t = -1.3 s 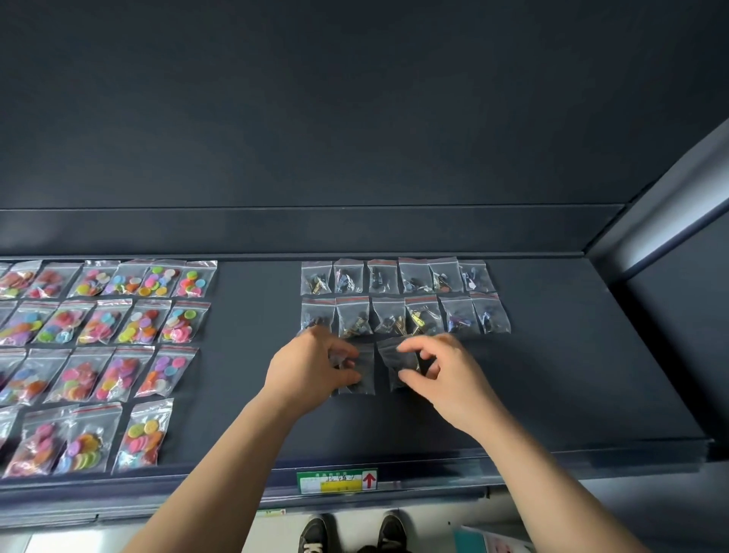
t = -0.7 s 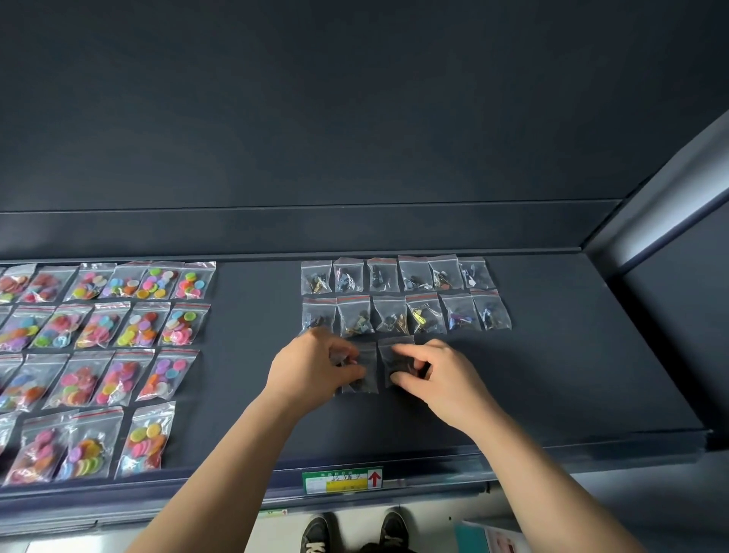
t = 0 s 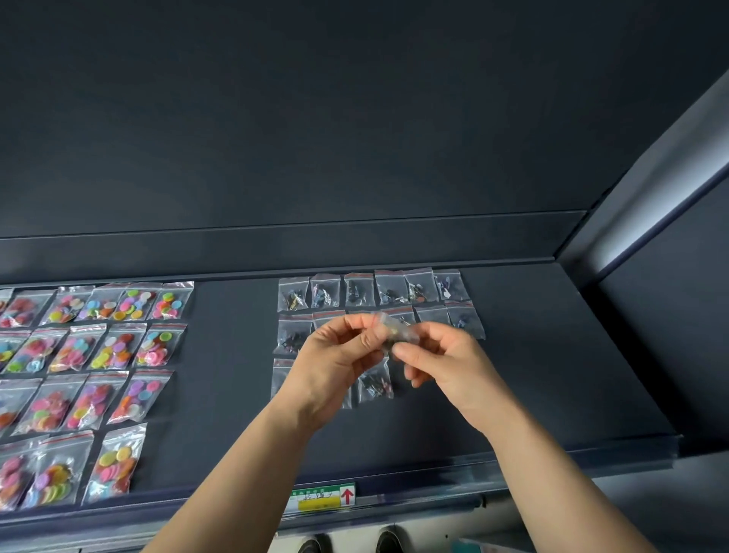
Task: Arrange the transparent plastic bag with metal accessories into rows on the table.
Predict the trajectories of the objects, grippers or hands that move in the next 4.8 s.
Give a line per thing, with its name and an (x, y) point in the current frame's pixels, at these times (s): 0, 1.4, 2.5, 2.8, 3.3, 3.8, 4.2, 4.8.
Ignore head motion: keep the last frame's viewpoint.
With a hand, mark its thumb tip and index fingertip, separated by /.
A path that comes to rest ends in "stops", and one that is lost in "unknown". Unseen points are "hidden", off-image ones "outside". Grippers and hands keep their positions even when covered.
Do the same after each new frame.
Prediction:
clear zip bag of small metal parts: (396, 331) (415, 373) stops
left hand: (387, 333)/(391, 329) (382, 378)/(378, 358) (312, 348)/(317, 344) (102, 421)/(104, 416) outside outside outside outside
right hand: (394, 350)/(395, 347) (420, 369)/(429, 368) (400, 334)/(396, 323) (248, 337)/(240, 332) outside outside outside outside

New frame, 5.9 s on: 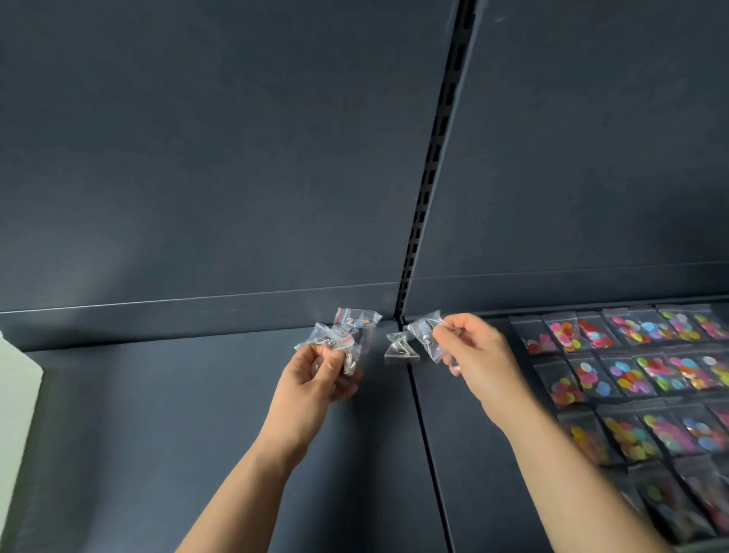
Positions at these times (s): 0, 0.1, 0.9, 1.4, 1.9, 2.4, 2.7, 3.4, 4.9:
clear zip bag with silver clip: (426, 334) (454, 343) outside outside outside outside outside outside outside
clear zip bag with pink metal piece: (452, 363) (484, 378) hidden hidden hidden hidden hidden hidden outside
clear zip bag of silver metal pieces: (341, 359) (370, 363) outside outside outside outside outside outside outside
left hand: (340, 352)/(344, 362) (371, 354)/(367, 356) outside outside outside outside outside outside outside
right hand: (435, 332)/(434, 335) (470, 345)/(468, 347) outside outside outside outside outside outside outside

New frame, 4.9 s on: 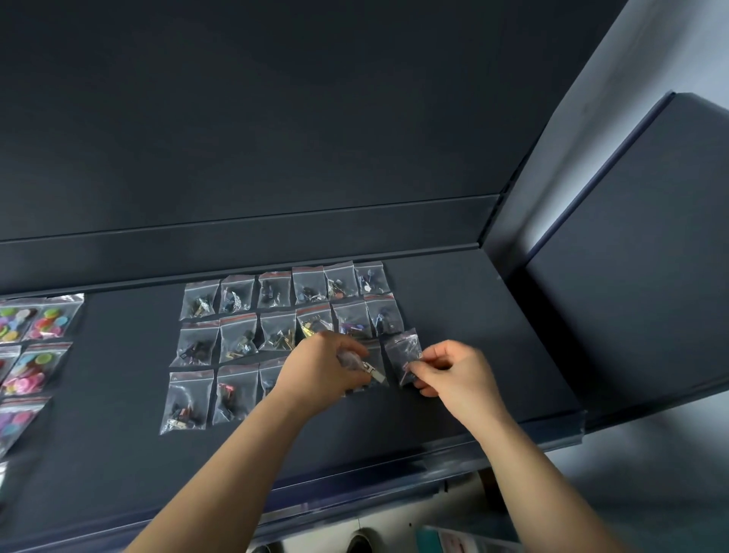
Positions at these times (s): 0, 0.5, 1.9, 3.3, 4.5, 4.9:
clear zip bag with pink metal piece: (403, 355) (398, 360) (388, 369) stops
clear zip bag of silver metal pieces: (363, 366) (362, 366) (165, 458) (157, 478) (161, 483) (161, 483)
clear zip bag with pinkish metal clasp: hidden hidden hidden hidden (173, 443) (209, 442)
left hand: (369, 375)/(367, 354) (369, 374)/(367, 354) (157, 442)/(158, 436) (156, 430)/(138, 451) (179, 424)/(187, 419) (185, 424)/(190, 426)
right hand: (410, 365)/(419, 361) (405, 364)/(408, 355) (179, 456)/(175, 458) (171, 466)/(180, 454) (209, 433)/(205, 422) (238, 426)/(236, 433)

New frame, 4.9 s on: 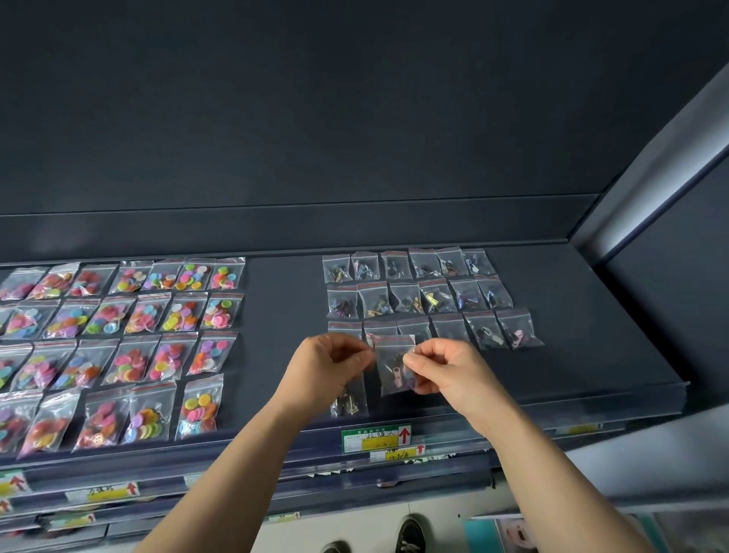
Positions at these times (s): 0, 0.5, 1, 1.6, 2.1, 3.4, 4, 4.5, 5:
clear zip bag with pinkish metal clasp: (395, 365) (393, 386) (392, 388) stops
left hand: (369, 353)/(372, 356) (353, 386)/(350, 370) (351, 385)/(347, 374) (251, 371)/(249, 368) outside outside outside outside outside
right hand: (407, 359)/(405, 365) (400, 378)/(404, 376) (395, 378)/(408, 368) (354, 329)/(353, 323) (46, 393)/(46, 393) outside outside outside outside

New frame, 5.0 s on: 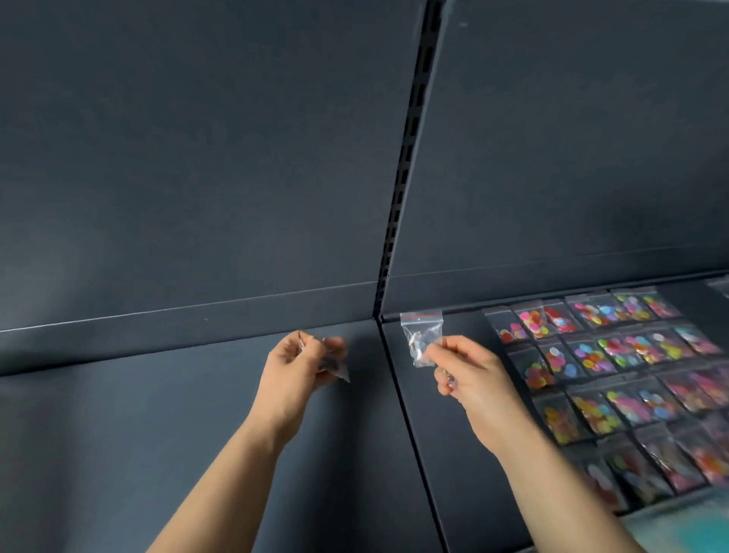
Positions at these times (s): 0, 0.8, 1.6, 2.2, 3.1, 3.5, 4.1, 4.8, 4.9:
clear zip bag of shiny metal parts: (423, 337) outside outside outside outside outside stops
clear zip bag of gold metal parts: (450, 380) hidden hidden hidden hidden outside outside outside outside
clear zip bag of dark metal pieces: (334, 365) outside outside hidden hidden outside outside outside outside
left hand: (323, 342)/(324, 349) outside outside outside outside outside outside outside outside
right hand: (426, 350)/(426, 355) outside outside outside outside outside outside outside outside

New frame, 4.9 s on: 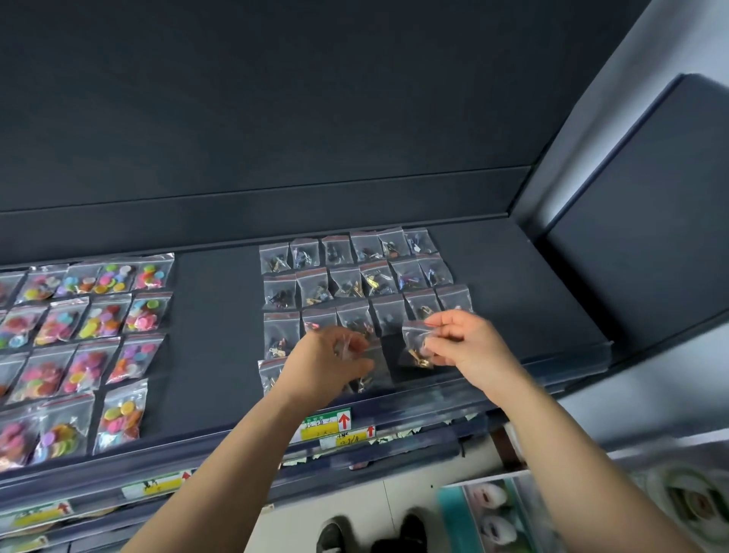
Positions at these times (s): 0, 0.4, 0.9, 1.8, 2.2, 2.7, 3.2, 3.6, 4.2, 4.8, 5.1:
clear zip bag of gold metal parts: (418, 345) (410, 355) (409, 360) (407, 362) (409, 359) (422, 364) stops
clear zip bag of dark metal pieces: (345, 348) (345, 350) (340, 335) hidden hidden (411, 307) (454, 319) (449, 319) (445, 321) (446, 330) (449, 346)
left hand: (371, 361)/(366, 347) (369, 364)/(363, 347) (364, 339)/(364, 337) (400, 367)/(390, 341) (403, 368)/(389, 337) (406, 294)/(420, 287) (447, 313)/(446, 317) (451, 320)/(440, 306) (457, 341)/(442, 334) (440, 318)/(438, 330) (418, 358)/(409, 341)
right hand: (427, 344)/(423, 326) (410, 347)/(415, 326) (410, 350)/(417, 341) (415, 354)/(407, 334) (417, 355)/(410, 332) (418, 327)/(419, 320) (467, 302)/(461, 329) (465, 318)/(462, 317) (454, 314)/(452, 316) (458, 330)/(455, 329) (459, 339)/(458, 348)

